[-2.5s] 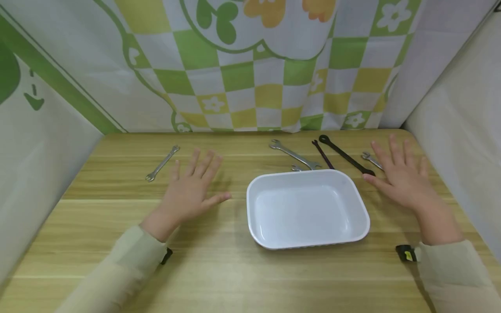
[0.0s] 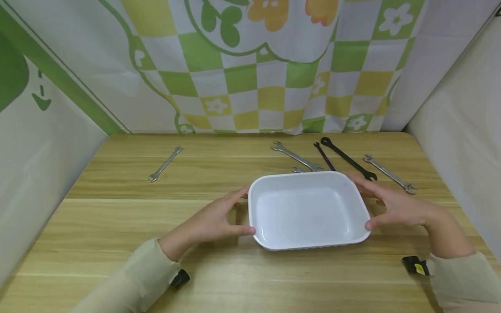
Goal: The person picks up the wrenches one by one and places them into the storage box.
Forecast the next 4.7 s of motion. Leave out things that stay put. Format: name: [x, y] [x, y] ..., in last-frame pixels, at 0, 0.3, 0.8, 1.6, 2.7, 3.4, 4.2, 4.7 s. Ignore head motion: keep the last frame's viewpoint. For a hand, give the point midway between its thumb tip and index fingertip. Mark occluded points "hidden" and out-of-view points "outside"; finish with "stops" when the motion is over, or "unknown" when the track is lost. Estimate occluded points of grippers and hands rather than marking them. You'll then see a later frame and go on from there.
white plastic storage box: [308, 211] [308, 211] [303, 212] [287, 210] [261, 199] [249, 188] [236, 178] [232, 176]
left hand: [247, 205] [247, 205] [243, 206] [231, 202] [209, 189] [198, 179] [188, 170] [185, 167]
right hand: [345, 197] [345, 197] [340, 197] [325, 196] [300, 186] [285, 176] [272, 167] [267, 165]

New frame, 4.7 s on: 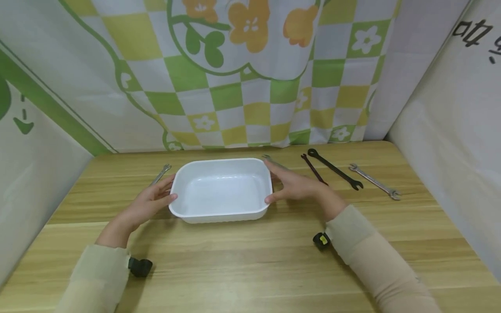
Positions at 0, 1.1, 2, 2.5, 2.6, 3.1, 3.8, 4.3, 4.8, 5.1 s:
silver open-end wrench: [157, 179] [157, 179] [157, 179] [157, 179] [157, 179] [153, 183] [154, 189] [153, 192] [150, 200] [147, 202]
left hand: [173, 183] [172, 184] [160, 175] [152, 175] [151, 176] [147, 182] [143, 194] [144, 197] [142, 203] [140, 204]

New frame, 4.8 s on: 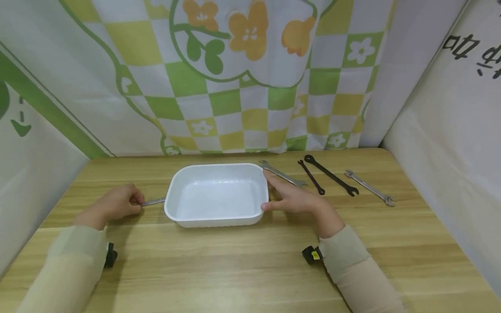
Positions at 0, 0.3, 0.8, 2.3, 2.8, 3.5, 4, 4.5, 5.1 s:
silver open-end wrench: [147, 203] [145, 205] [145, 204] [135, 187] [151, 183] [188, 187] [204, 196] [211, 207] [212, 212]
left hand: [138, 206] [136, 208] [137, 206] [127, 193] [141, 188] [177, 190] [191, 198] [197, 208] [197, 212]

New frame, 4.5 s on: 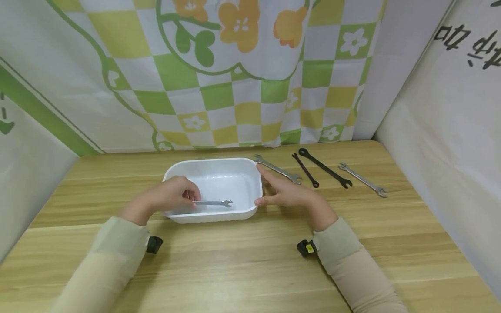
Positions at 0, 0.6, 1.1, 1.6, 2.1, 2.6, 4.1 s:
left hand: [192, 205] [192, 208] [192, 208] [194, 207] [196, 203] [180, 171] [162, 184]

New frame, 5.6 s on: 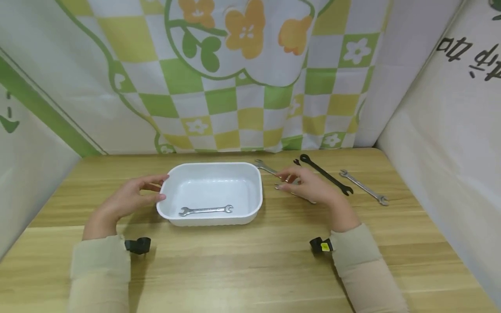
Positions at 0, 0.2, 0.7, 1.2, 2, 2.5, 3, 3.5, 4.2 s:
right hand: [271, 181] [274, 180] [278, 185] [279, 190] [279, 197] stops

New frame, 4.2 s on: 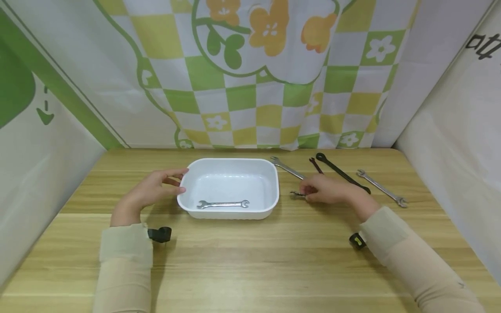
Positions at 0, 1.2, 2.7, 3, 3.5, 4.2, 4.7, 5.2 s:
small silver open-end wrench: [310, 197] [289, 177] [239, 186] [241, 190] [242, 192] [244, 196] stops
right hand: [297, 197] [276, 176] [227, 186] [228, 189] [230, 191] [232, 195] [231, 194] [233, 180]

